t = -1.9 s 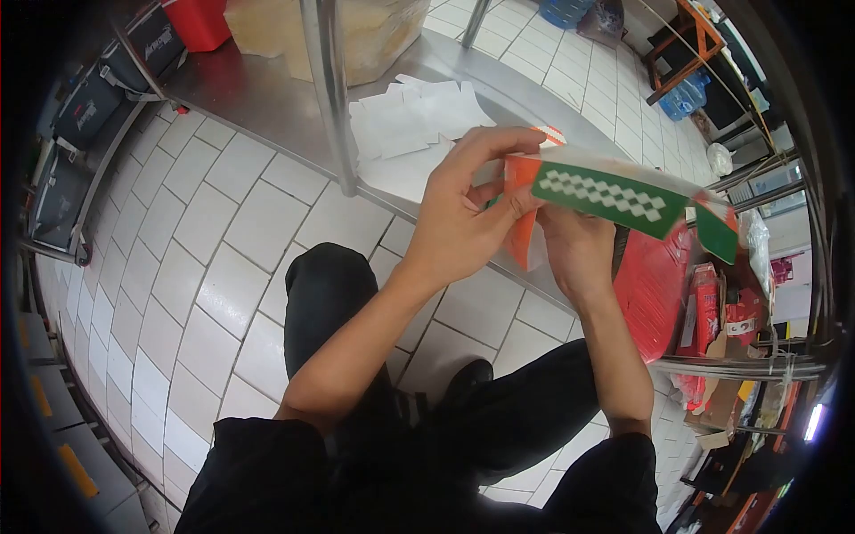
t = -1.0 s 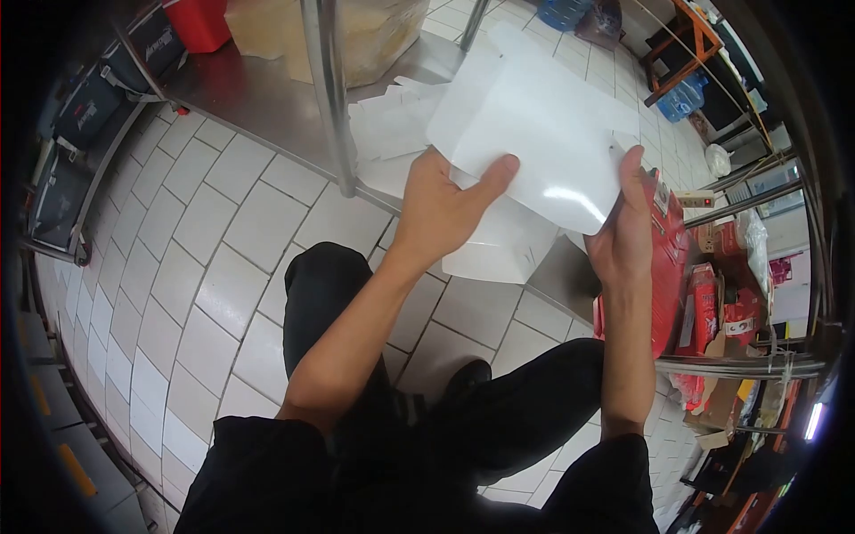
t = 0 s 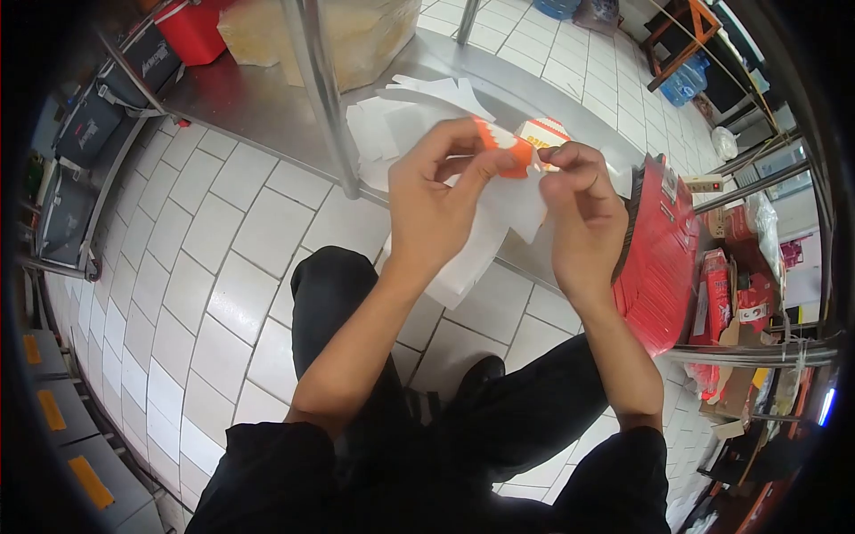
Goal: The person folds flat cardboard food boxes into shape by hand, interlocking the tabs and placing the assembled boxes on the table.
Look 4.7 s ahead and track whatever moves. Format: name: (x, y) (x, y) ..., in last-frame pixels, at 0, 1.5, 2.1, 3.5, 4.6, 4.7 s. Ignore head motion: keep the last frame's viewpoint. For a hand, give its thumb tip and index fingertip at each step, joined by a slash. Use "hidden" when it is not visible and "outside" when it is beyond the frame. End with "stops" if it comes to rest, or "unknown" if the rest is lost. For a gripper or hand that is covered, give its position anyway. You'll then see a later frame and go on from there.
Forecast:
yellow, green and orange cardboard food box: (497, 207) (532, 221) (504, 215) (529, 207) (534, 213) (536, 214)
left hand: (503, 151)/(492, 137) (488, 150)/(480, 122) (500, 148)/(490, 151) (518, 163)/(514, 165) (525, 177)/(519, 179) (528, 180)/(521, 179)
right hand: (542, 178)/(544, 184) (601, 136)/(587, 151) (549, 155)/(545, 144) (536, 173)/(539, 161) (556, 166)/(547, 161) (549, 173)/(547, 160)

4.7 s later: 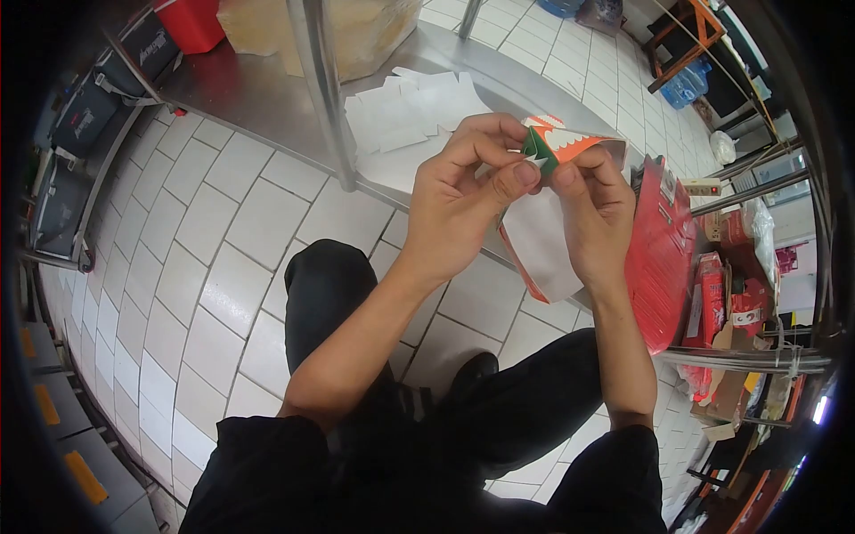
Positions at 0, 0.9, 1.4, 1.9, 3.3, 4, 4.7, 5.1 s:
yellow, green and orange cardboard food box: (541, 214) (489, 220) (521, 223) (545, 177) (501, 146) (445, 136) stops
yellow, green and orange cardboard food box: (412, 112) (412, 112) (412, 112) (412, 112) (412, 112) (412, 112) (350, 46) (351, 92)
left hand: (535, 179)/(528, 177) (468, 121)/(465, 102) (455, 107)/(425, 49) (468, 145)/(459, 167) (436, 165)/(419, 145) (427, 228)/(404, 223) (407, 143)/(393, 138) (411, 178)/(381, 146)
right hand: (556, 172)/(553, 158) (571, 152)/(591, 118) (509, 181)/(524, 151) (579, 138)/(517, 143) (500, 174)/(532, 165) (407, 157)/(408, 134) (446, 70)/(457, 71) (427, 101)/(434, 101)

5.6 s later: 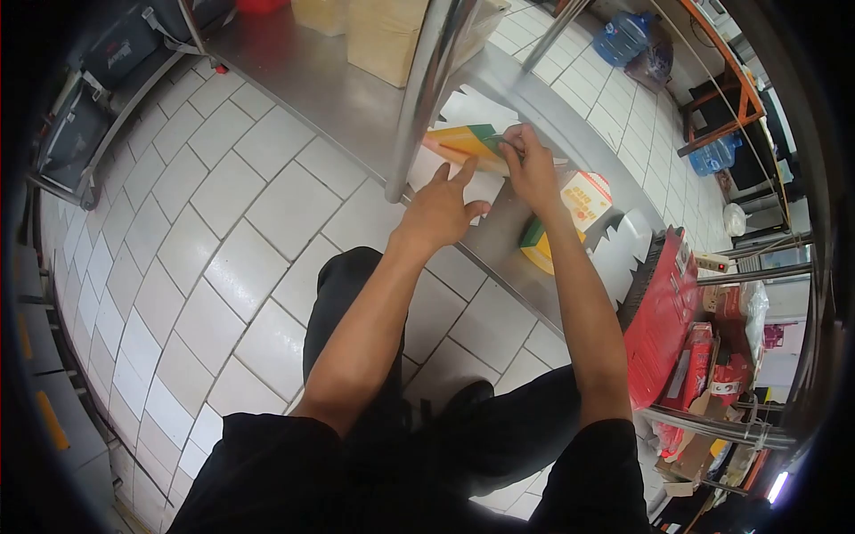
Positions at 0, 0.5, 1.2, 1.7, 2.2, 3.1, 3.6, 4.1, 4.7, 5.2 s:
yellow, green and orange cardboard food box: (468, 147) (559, 134) (579, 268) (576, 270) (587, 259) (600, 241) (603, 215) (586, 221) (587, 210) (592, 235)
left hand: (487, 200)/(465, 159) (502, 195)/(463, 141) (552, 190)/(552, 171) (550, 190)/(539, 156) (589, 233)/(585, 232) (594, 257)/(587, 231) (565, 204)/(565, 187) (546, 182)/(542, 166) (544, 186)/(538, 170) (539, 186)/(541, 174)
right hand: (505, 144)/(508, 136) (609, 131)/(606, 139) (640, 228)/(634, 215) (630, 238)/(620, 239) (625, 239)/(615, 239) (603, 258)/(610, 257) (612, 266)/(635, 227) unknown

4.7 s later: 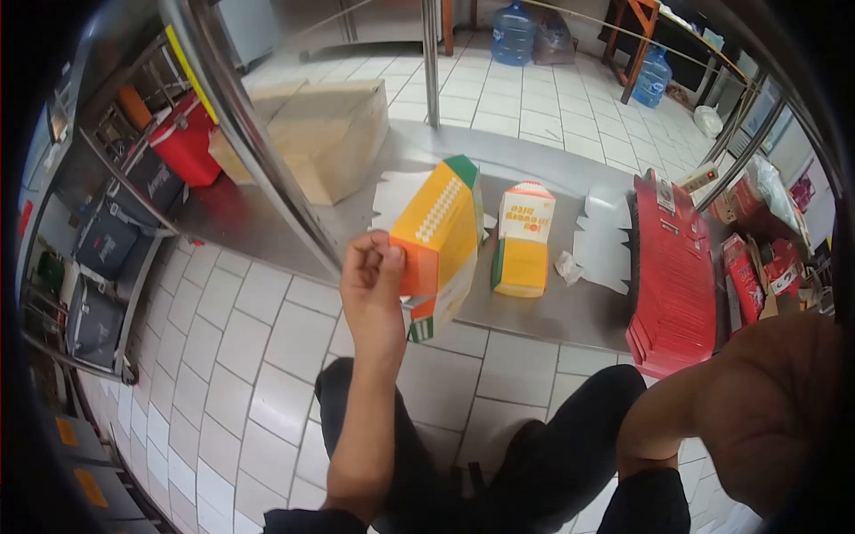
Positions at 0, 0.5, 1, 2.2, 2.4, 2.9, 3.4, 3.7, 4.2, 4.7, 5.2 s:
yellow, green and orange cardboard food box: (444, 243) (461, 261) (453, 293) (506, 269) (504, 269) (502, 288) (460, 351) (464, 197) (410, 243) (386, 303) (390, 323)
left hand: (394, 248)/(389, 236) (387, 251)/(390, 239) (393, 266)/(380, 223) (472, 279)/(474, 282) (468, 274)/(471, 280) (507, 312)/(494, 304) (464, 274)/(466, 263) (470, 314)/(496, 343) (405, 247)/(404, 226) (448, 280)/(446, 245) (427, 283)/(429, 264)

